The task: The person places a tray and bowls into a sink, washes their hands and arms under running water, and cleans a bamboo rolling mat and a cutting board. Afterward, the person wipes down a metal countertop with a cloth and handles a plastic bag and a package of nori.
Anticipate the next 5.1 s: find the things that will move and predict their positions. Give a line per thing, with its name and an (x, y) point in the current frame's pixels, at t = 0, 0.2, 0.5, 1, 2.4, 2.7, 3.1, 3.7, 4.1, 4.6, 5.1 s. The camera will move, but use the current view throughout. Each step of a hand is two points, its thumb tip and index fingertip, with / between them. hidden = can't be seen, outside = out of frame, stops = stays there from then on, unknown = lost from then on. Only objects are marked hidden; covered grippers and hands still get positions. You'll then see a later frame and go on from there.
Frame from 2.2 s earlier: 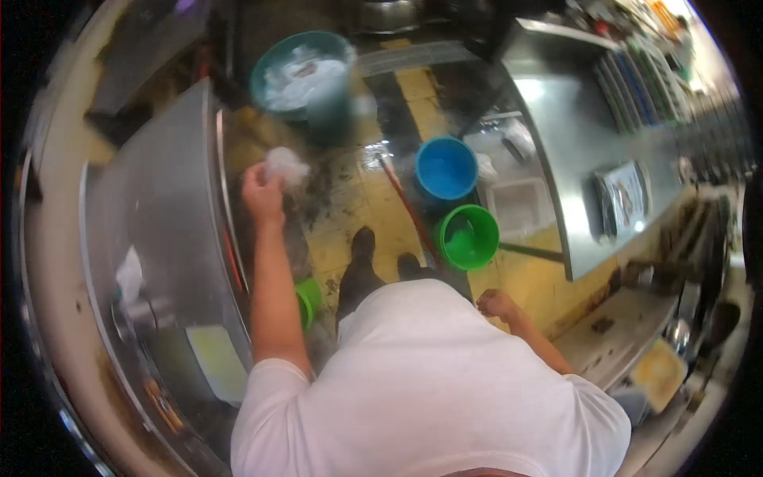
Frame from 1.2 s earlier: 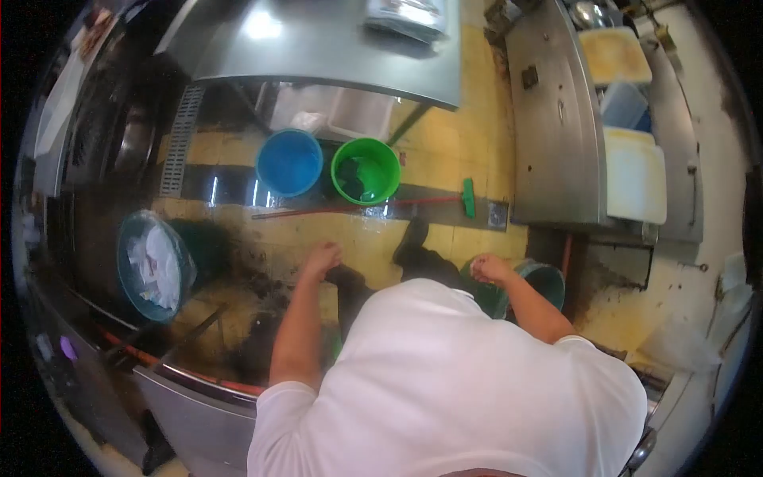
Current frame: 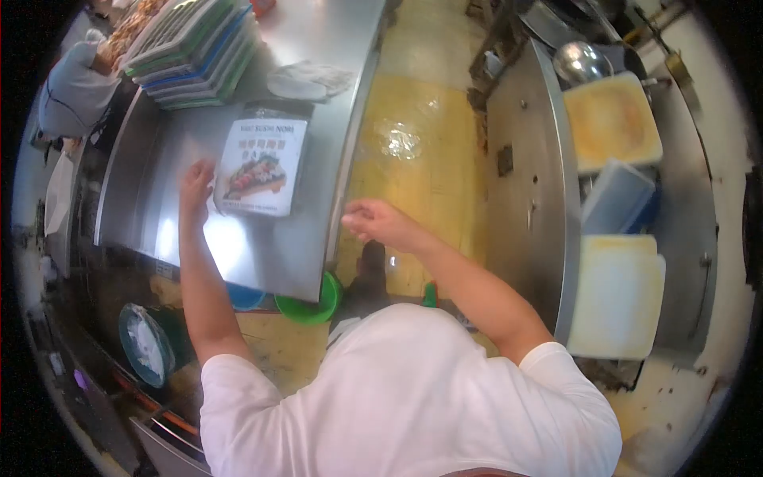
package of sushi nori: (265, 160) (265, 160) (264, 161) (242, 155) (240, 197) (252, 194) (256, 189) (253, 182) (233, 221) (258, 361) (246, 350)
white wiping cloth: (309, 81) (309, 81) (309, 81) (309, 81) (309, 81) (309, 81) (309, 81) (309, 81) (309, 81) (254, 180) (273, 253)
left hand: (210, 160)/(209, 160) (231, 160)/(221, 162) (238, 166)/(227, 168) (246, 183)/(222, 183) (284, 217)/(219, 216) (285, 216)/(226, 217) (282, 213)/(228, 219) (279, 210)/(233, 212) (230, 255)/(211, 259) (264, 388)/(258, 400) (258, 379)/(251, 391)
right hand: (347, 217)/(347, 215) (314, 168)/(320, 163) (290, 150)/(301, 150) (289, 131)/(272, 102) (252, 158)/(240, 163) (273, 164)/(259, 167) (283, 168)/(268, 175) (275, 169)/(268, 172) (293, 67)/(283, 57) (251, 199)/(233, 183) (283, 250)/(260, 260)

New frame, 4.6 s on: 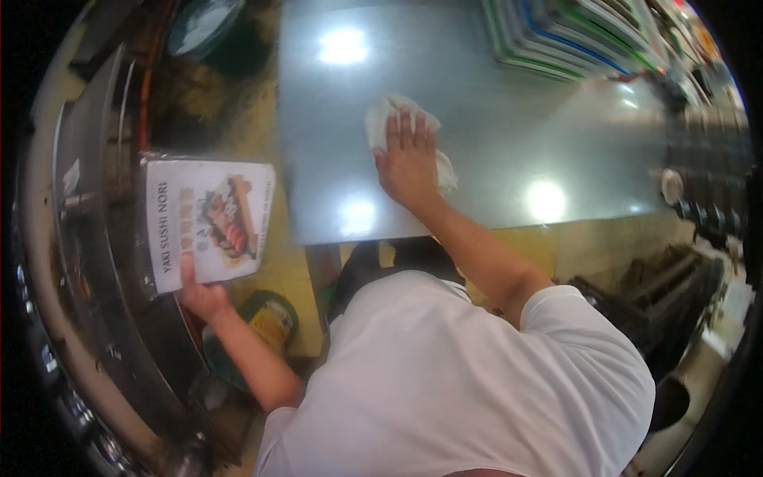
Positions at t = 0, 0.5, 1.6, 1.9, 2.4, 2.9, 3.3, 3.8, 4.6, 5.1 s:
package of sushi nori: (209, 222) (212, 215) (214, 224) (215, 221) (212, 225) (214, 222) (212, 217) (225, 205) (204, 253) (229, 190)
white wiping cloth: (408, 141) (328, 192) outside (313, 2) outside (381, 19) (329, 153) (441, 112) (467, 153) (523, 74)
left hand: (184, 256)/(173, 242) (188, 252)/(175, 237) (196, 259)/(185, 256) (199, 258)/(184, 254) (199, 259)/(187, 257) (200, 259)/(187, 250) (195, 249)/(187, 236) (197, 216)/(190, 197) (196, 189)/(176, 169) (403, 122)/(382, 81)
right hand: (382, 148)/(396, 114) (333, 206)/(313, 184) outside (306, 7)/outside outside (382, 13)/(372, 12) (331, 163)/(313, 155) (424, 130)/(424, 99) (452, 151)/(467, 116) (525, 60)/(533, 40)

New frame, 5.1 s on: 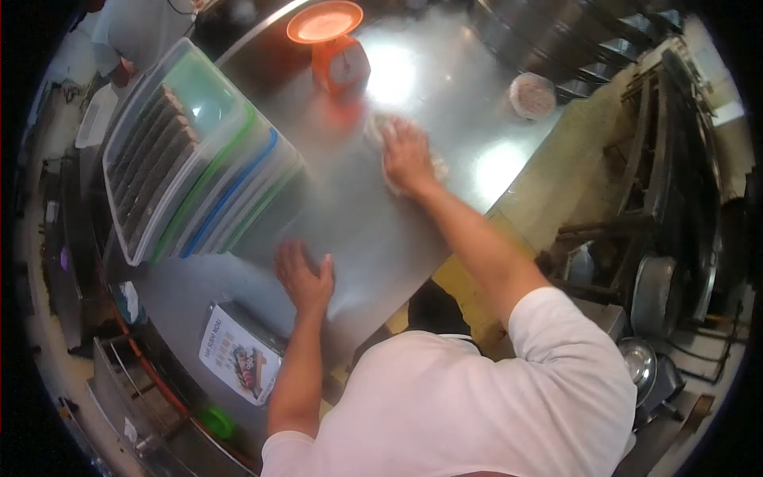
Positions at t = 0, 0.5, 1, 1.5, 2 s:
white wiping cloth: (403, 153) (435, 96) (476, 183) (449, 170) (449, 170)
left hand: (325, 260)/(297, 242) (326, 259)/(298, 241) (332, 254)/(305, 237) (330, 256)/(302, 242) (468, 327)/(474, 315)
right hand: (386, 151)/(383, 129) (426, 86)/(430, 68) (502, 173)/(496, 161) (520, 334)/(523, 323) outside

